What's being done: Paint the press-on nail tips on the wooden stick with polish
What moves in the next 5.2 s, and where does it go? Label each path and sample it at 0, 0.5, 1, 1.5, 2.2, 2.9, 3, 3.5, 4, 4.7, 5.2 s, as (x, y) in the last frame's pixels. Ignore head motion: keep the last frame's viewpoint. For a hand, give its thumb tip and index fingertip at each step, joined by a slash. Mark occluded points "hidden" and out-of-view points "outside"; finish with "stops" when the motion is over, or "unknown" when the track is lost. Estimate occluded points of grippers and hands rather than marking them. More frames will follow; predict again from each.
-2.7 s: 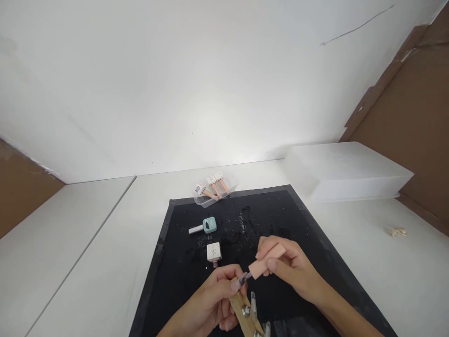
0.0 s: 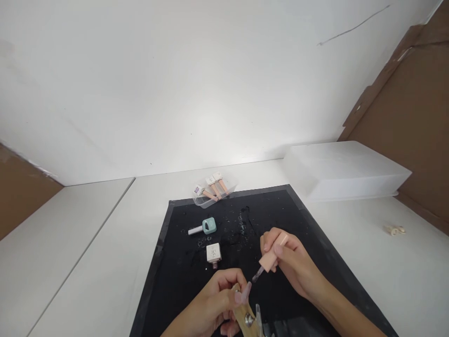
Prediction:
wooden stick with nail tips: (250, 324) (277, 306) (274, 283) (272, 290) stops
peach polish brush cap: (271, 256) (278, 232) (291, 229) (291, 234) (284, 241) (276, 270) (277, 270) (277, 276) (278, 271) (281, 257) (276, 256)
square white polish bottle: (213, 254) (213, 254) (213, 254) (213, 254) (213, 252) (215, 228) (215, 225) (206, 205) (201, 197) (233, 216) (237, 220)
left hand: (249, 291)/(243, 299) (252, 285)/(255, 287) (257, 292)/(254, 272) (224, 292)/(228, 283) (206, 264)/(217, 243) (200, 249)/(201, 237) (200, 245)/(194, 224) (204, 231)/(187, 200) (203, 220)/(180, 182) (226, 235)/(237, 212) (227, 239)/(239, 216)
right hand: (273, 245)/(266, 255) (277, 220)/(276, 230) (291, 217)/(287, 226) (291, 220)/(287, 231) (285, 229)/(279, 240) (277, 276)/(271, 256) (278, 277)/(274, 256) (277, 281)/(276, 263) (279, 276)/(277, 268) (288, 271)/(279, 254) (282, 268)/(272, 250)

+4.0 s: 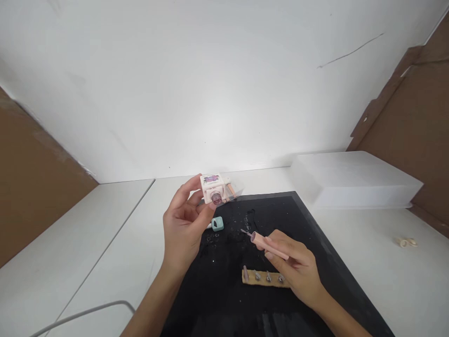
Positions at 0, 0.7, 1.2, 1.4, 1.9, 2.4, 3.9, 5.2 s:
wooden stick with nail tips: (269, 279) (269, 279) (269, 279) (269, 279) (269, 279) (269, 279) (269, 279) (274, 254)
peach polish brush cap: (267, 245) (269, 236) (266, 236) (265, 235) (267, 232) (268, 232) (264, 230) (288, 219)
square white polish bottle: (213, 189) (235, 206) (239, 210) (240, 210) (239, 211) (218, 226) (209, 247) (209, 247)
left hand: (214, 201)/(201, 176) (230, 217)/(237, 197) (230, 221)/(239, 202) (230, 223)/(242, 204) (228, 221)/(239, 205) (210, 236)/(221, 221) (231, 287)/(242, 261) (251, 232)/(261, 237)
right hand: (269, 252)/(264, 239) (275, 248)/(266, 231) (272, 247)/(262, 228) (270, 245)/(259, 228) (276, 229)/(261, 226) (276, 225)/(260, 226) (270, 226)/(260, 226) (291, 211)/(282, 216)

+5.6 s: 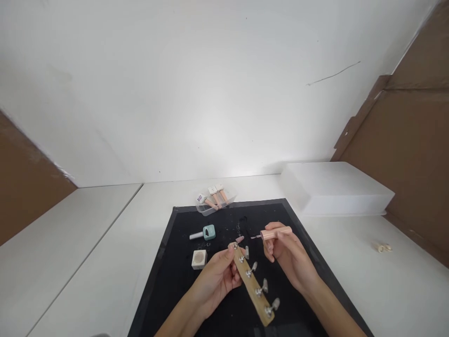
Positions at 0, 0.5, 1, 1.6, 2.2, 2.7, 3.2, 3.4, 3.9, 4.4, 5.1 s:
wooden stick with nail tips: (250, 280) (234, 289) stops
peach polish brush cap: (273, 233) (256, 252) (254, 250) (259, 248) (260, 254) (259, 257) (257, 259) (261, 246) (261, 251) (259, 256) (258, 248)
left hand: (235, 246)/(245, 256) (228, 255)/(238, 268) (228, 254)/(238, 270) (228, 255)/(239, 272) (232, 255)/(241, 275) (234, 255)/(240, 274) (235, 257)/(240, 275) (235, 257)/(241, 275) (235, 258)/(242, 277) (234, 257)/(240, 276) (231, 257)/(242, 275)
right hand: (277, 230)/(268, 229) (255, 245)/(249, 253) (250, 244)/(249, 253) (254, 243)/(253, 253) (254, 248)/(255, 262) (253, 248)/(254, 261) (250, 250)/(253, 261) (252, 240)/(255, 252) (253, 244)/(255, 254) (252, 249)/(254, 258) (250, 243)/(253, 252)

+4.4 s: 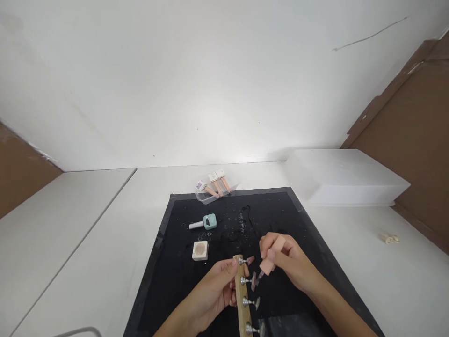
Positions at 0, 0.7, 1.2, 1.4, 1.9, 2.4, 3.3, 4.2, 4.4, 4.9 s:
wooden stick with nail tips: (243, 301) (241, 298) (238, 298) (237, 295) (235, 292) (234, 293) (235, 300) (238, 303) (238, 305) (239, 306)
peach polish brush cap: (271, 257) (268, 247) (268, 250) (265, 260) (264, 264) (265, 262) (270, 252) (264, 258) (271, 253) (268, 253)
left hand: (240, 256)/(246, 276) (235, 254)/(247, 273) (235, 254)/(245, 273) (235, 251)/(244, 268) (235, 249)/(243, 268) (234, 248)/(243, 271) (236, 253)/(246, 274) (236, 255)/(248, 272) (237, 257)/(247, 277) (239, 258)/(246, 277)
right hand: (263, 249)/(264, 259) (259, 241)/(262, 251) (261, 240)/(262, 253) (263, 258)/(257, 263) (261, 265)/(254, 263) (260, 259)/(254, 262) (264, 245)/(267, 265) (256, 252)/(258, 262) (260, 243)/(265, 255) (258, 244)/(265, 259)

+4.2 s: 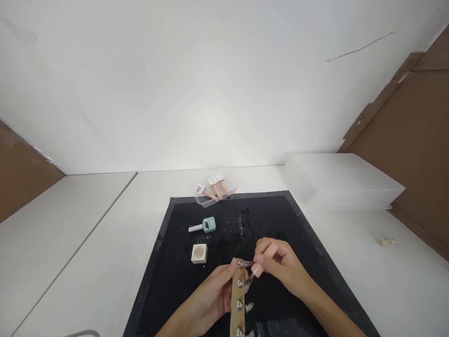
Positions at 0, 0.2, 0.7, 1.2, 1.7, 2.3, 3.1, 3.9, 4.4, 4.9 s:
wooden stick with nail tips: (238, 304) (238, 306) (239, 307) (238, 304) (237, 302) (238, 302) (254, 281) (247, 291) stops
peach polish brush cap: (263, 261) (270, 256) (267, 256) (267, 259) (266, 260) (270, 247) (283, 239) (277, 245) (274, 249) (277, 274)
square white polish bottle: (199, 253) (199, 253) (199, 253) (199, 253) (199, 253) (199, 253) (199, 253) (199, 253) (198, 247) (214, 236)
left hand: (236, 258)/(247, 275) (237, 260)/(247, 280) (239, 261)/(246, 280) (238, 258)/(247, 279) (237, 257)/(246, 276) (234, 255)/(247, 279) (237, 287)/(240, 275) (193, 267)/(193, 242) (198, 254)/(198, 238) (210, 239)/(222, 229)
right hand: (255, 255)/(257, 265) (259, 246)/(264, 258) (257, 247)/(264, 262) (258, 252)/(267, 273) (259, 252)/(262, 275) (263, 238)/(270, 258) (277, 230)/(280, 247) (270, 235)/(276, 256) (268, 241)/(271, 261) (271, 282)/(263, 272)

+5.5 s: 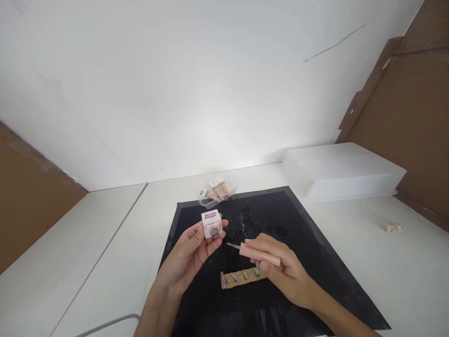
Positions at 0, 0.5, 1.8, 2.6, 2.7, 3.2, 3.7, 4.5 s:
peach polish brush cap: (257, 254) (258, 253) (251, 254) (255, 245) (255, 245) (253, 246) (251, 246) (250, 260)
square white polish bottle: (212, 225) (216, 227) (222, 235) (221, 231) (221, 231) (221, 232) (222, 232) (224, 236)
left hand: (207, 224)/(217, 215) (210, 226)/(218, 211) (217, 239)/(220, 217) (217, 238)/(218, 221) (217, 238)/(219, 222) (218, 237)/(218, 226) (220, 235)/(218, 226) (225, 233)/(220, 231)
right hand: (260, 262)/(243, 243) (261, 262)/(244, 239) (254, 248)/(241, 260) (258, 242)/(243, 236) (258, 243)/(242, 235) (259, 250)/(244, 238) (257, 252)/(242, 241) (254, 265)/(237, 271)

